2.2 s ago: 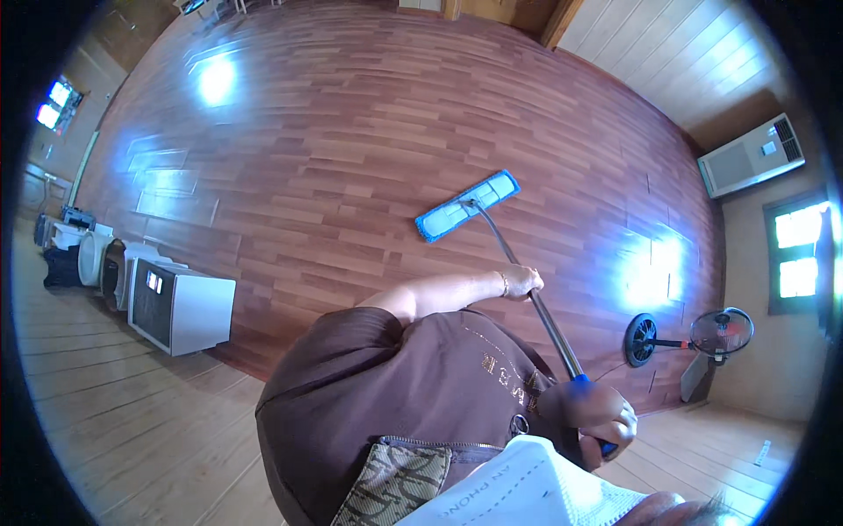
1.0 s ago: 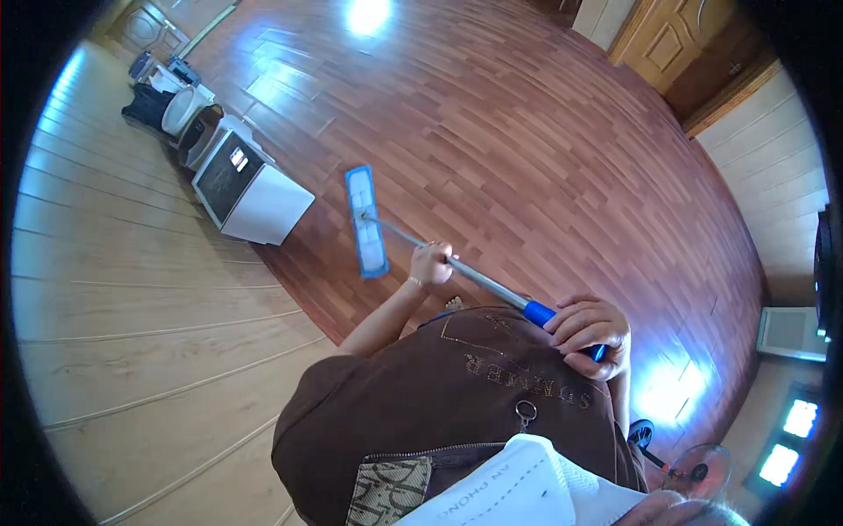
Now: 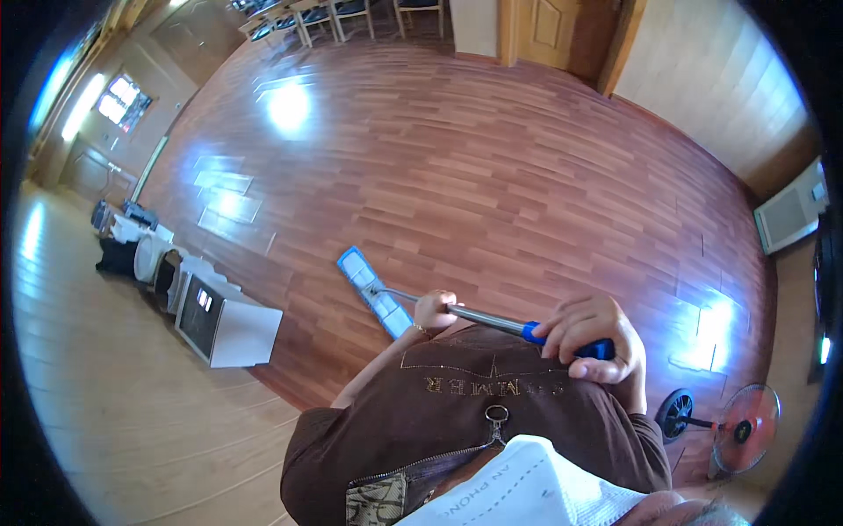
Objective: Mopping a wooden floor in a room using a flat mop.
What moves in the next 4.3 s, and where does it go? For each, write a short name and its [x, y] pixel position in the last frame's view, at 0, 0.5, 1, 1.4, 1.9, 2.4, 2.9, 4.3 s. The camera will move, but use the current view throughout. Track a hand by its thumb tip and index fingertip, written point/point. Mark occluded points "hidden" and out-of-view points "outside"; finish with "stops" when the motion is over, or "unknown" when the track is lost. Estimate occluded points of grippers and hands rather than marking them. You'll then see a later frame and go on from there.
blue flat mop with metal handle: [414, 299] [536, 276] [568, 292] [511, 218] [421, 220] [364, 279] [365, 311] [466, 198]
left hand: [460, 308]/[447, 309] [559, 333]/[559, 320] [571, 359]/[579, 354] [535, 257]/[526, 260] [467, 238]/[455, 237] [408, 280]/[397, 287] [411, 300]/[403, 308] [502, 229]/[496, 228]
right hand: [571, 381]/[568, 360] [665, 457]/[658, 427] [612, 502]/[620, 478] [555, 369]/[579, 329] [524, 307]/[522, 290] [493, 323]/[492, 308] [511, 309]/[512, 299] [433, 268]/[446, 243]

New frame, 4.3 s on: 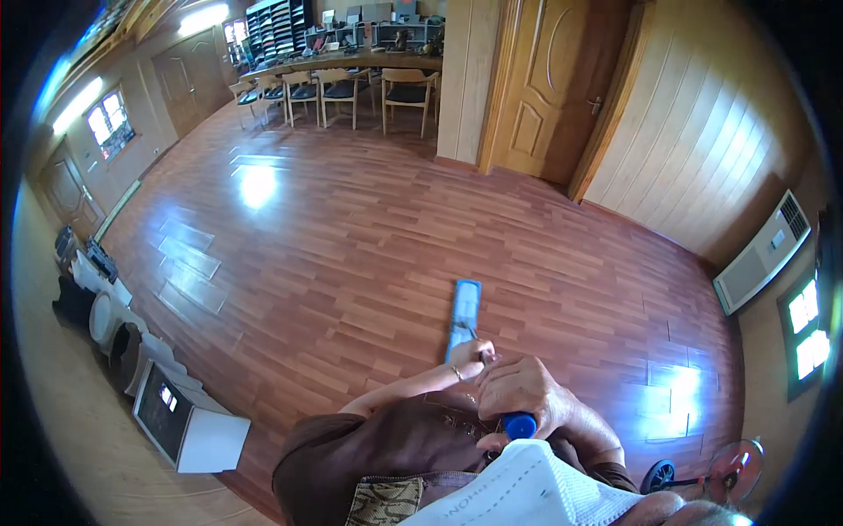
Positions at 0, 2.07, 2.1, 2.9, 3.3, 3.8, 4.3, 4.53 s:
blue flat mop with metal handle: [474, 342] [585, 452] [586, 453] [627, 383] [576, 326] [532, 313] [609, 321] [631, 344]
left hand: [495, 360]/[487, 358] [549, 363]/[560, 356] [552, 364]/[563, 356] [579, 383]/[588, 371] [561, 393]/[564, 376] [494, 394]/[484, 359] [570, 322]/[569, 301] [594, 335]/[597, 322]
right hand: [479, 443]/[491, 419] [536, 434]/[536, 439] [537, 434]/[538, 440] [571, 387]/[574, 386] [506, 347]/[511, 344] [452, 341]/[457, 336] [547, 337]/[553, 333] [582, 360]/[585, 356]

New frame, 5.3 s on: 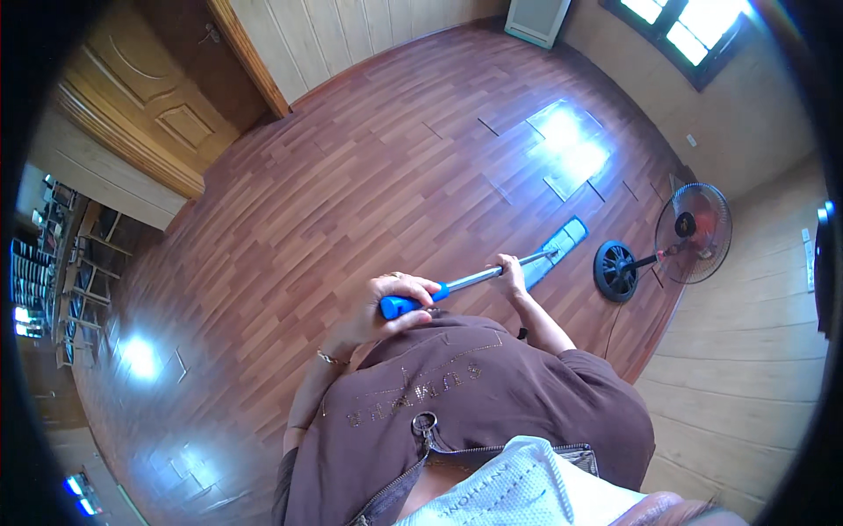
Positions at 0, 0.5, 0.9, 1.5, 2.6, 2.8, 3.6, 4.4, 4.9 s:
blue flat mop with metal handle: [490, 274] [451, 241] [372, 281] [313, 382] [416, 296] [441, 295] [373, 326] [337, 492] [311, 469]
left hand: [428, 320]/[429, 304] [435, 328]/[424, 308] [401, 385]/[390, 392] outside [382, 450]/[372, 422] [391, 408]/[386, 387] [397, 430]/[384, 438] outside outside
right hand: [487, 268]/[496, 269] [453, 235]/[450, 233] [377, 280]/[376, 273] [350, 407]/[344, 404] [425, 300]/[423, 293] [446, 292]/[448, 287] [375, 313]/[382, 300] [399, 484]/[386, 483] [366, 466]/[359, 464]

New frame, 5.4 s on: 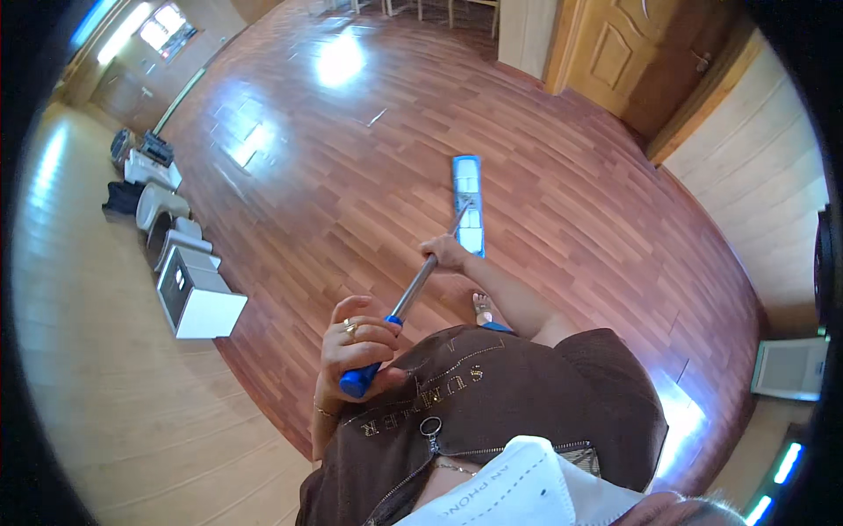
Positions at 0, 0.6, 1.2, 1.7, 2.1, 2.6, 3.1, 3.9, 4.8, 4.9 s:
blue flat mop with metal handle: [452, 231] [527, 270] [498, 256] [410, 258] [363, 314] [375, 416] [379, 345] [519, 310] [589, 392] [584, 396]
left hand: [408, 374]/[389, 359] [475, 311]/[477, 296] [436, 302]/[429, 294] [421, 339]/[408, 335] [414, 372]/[401, 375] [434, 509]/[398, 504] [390, 510]/[374, 492] [461, 380]/[458, 378] [547, 404]/[550, 400] [544, 401]/[547, 397]
right hand: [425, 266]/[430, 258] [534, 275]/[537, 267] [491, 259]/[492, 254] [403, 264]/[400, 252] [368, 318]/[363, 315] [388, 403]/[376, 401] [386, 371]/[384, 361] [508, 308]/[511, 300] [569, 380]/[575, 375] [564, 382]/[570, 378]

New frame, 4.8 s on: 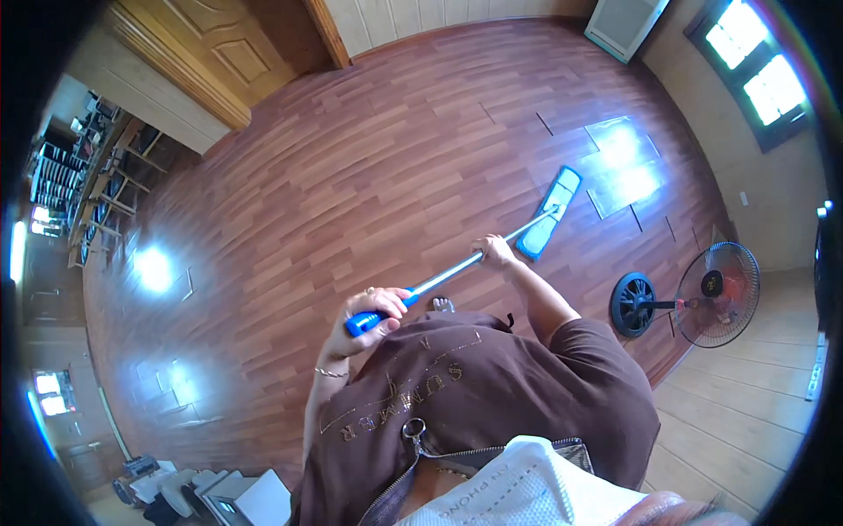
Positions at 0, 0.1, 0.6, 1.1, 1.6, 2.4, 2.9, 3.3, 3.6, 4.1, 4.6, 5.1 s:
blue flat mop with metal handle: [474, 259] [470, 267] [410, 299] [328, 339] [313, 416] [339, 278] [418, 255] [456, 291] [444, 322] [393, 336] [347, 416] [434, 359]
left hand: [400, 326]/[398, 321] [384, 331]/[383, 325] [322, 399]/[315, 397] [345, 525]/[329, 519] outside [325, 473]/[308, 459] [353, 370]/[348, 360] [354, 373]/[353, 361] [342, 407]/[341, 398] [280, 501]/[278, 488] [408, 488]/[401, 470] [505, 343]/[491, 332]
right hand: [475, 263]/[474, 254] [470, 270]/[471, 262] [419, 292]/[417, 288] [349, 368]/[346, 361] [368, 429]/[361, 422] [349, 317]/[344, 313] [426, 260]/[422, 253] [465, 291]/[460, 285] [450, 318]/[455, 312] [385, 351]/[381, 339] [417, 411]/[380, 342] outside/[605, 498]

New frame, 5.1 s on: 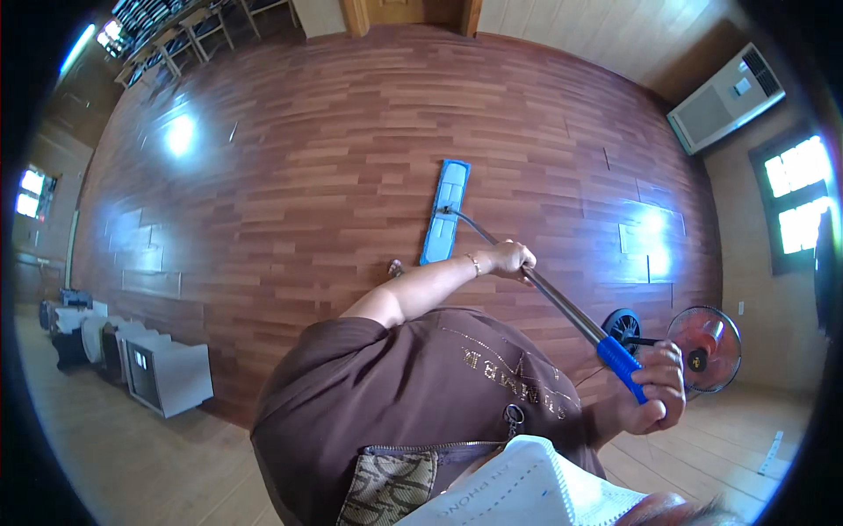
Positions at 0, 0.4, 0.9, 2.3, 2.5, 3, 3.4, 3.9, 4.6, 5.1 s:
blue flat mop with metal handle: [491, 239] [446, 243] [335, 308] [408, 232] [425, 211] [364, 186] [300, 206] [265, 291] [272, 366] [273, 301]
left hand: [530, 286]/[521, 271] [494, 263]/[484, 261] [391, 284]/[379, 299] [464, 262]/[448, 261] [474, 247]/[469, 248] [421, 208]/[413, 209] [361, 208]/[351, 210] [315, 270]/[311, 276] [311, 333]/[311, 345] [336, 273]/[333, 286]
right hand: [657, 421]/[652, 386] [631, 402]/[626, 369] [543, 399]/[534, 363] [539, 437]/[537, 407] [524, 423]/[531, 393] [481, 284]/[485, 269] [403, 220]/[406, 209] [357, 240]/[357, 228] [330, 291]/[328, 285] [392, 229]/[395, 217]

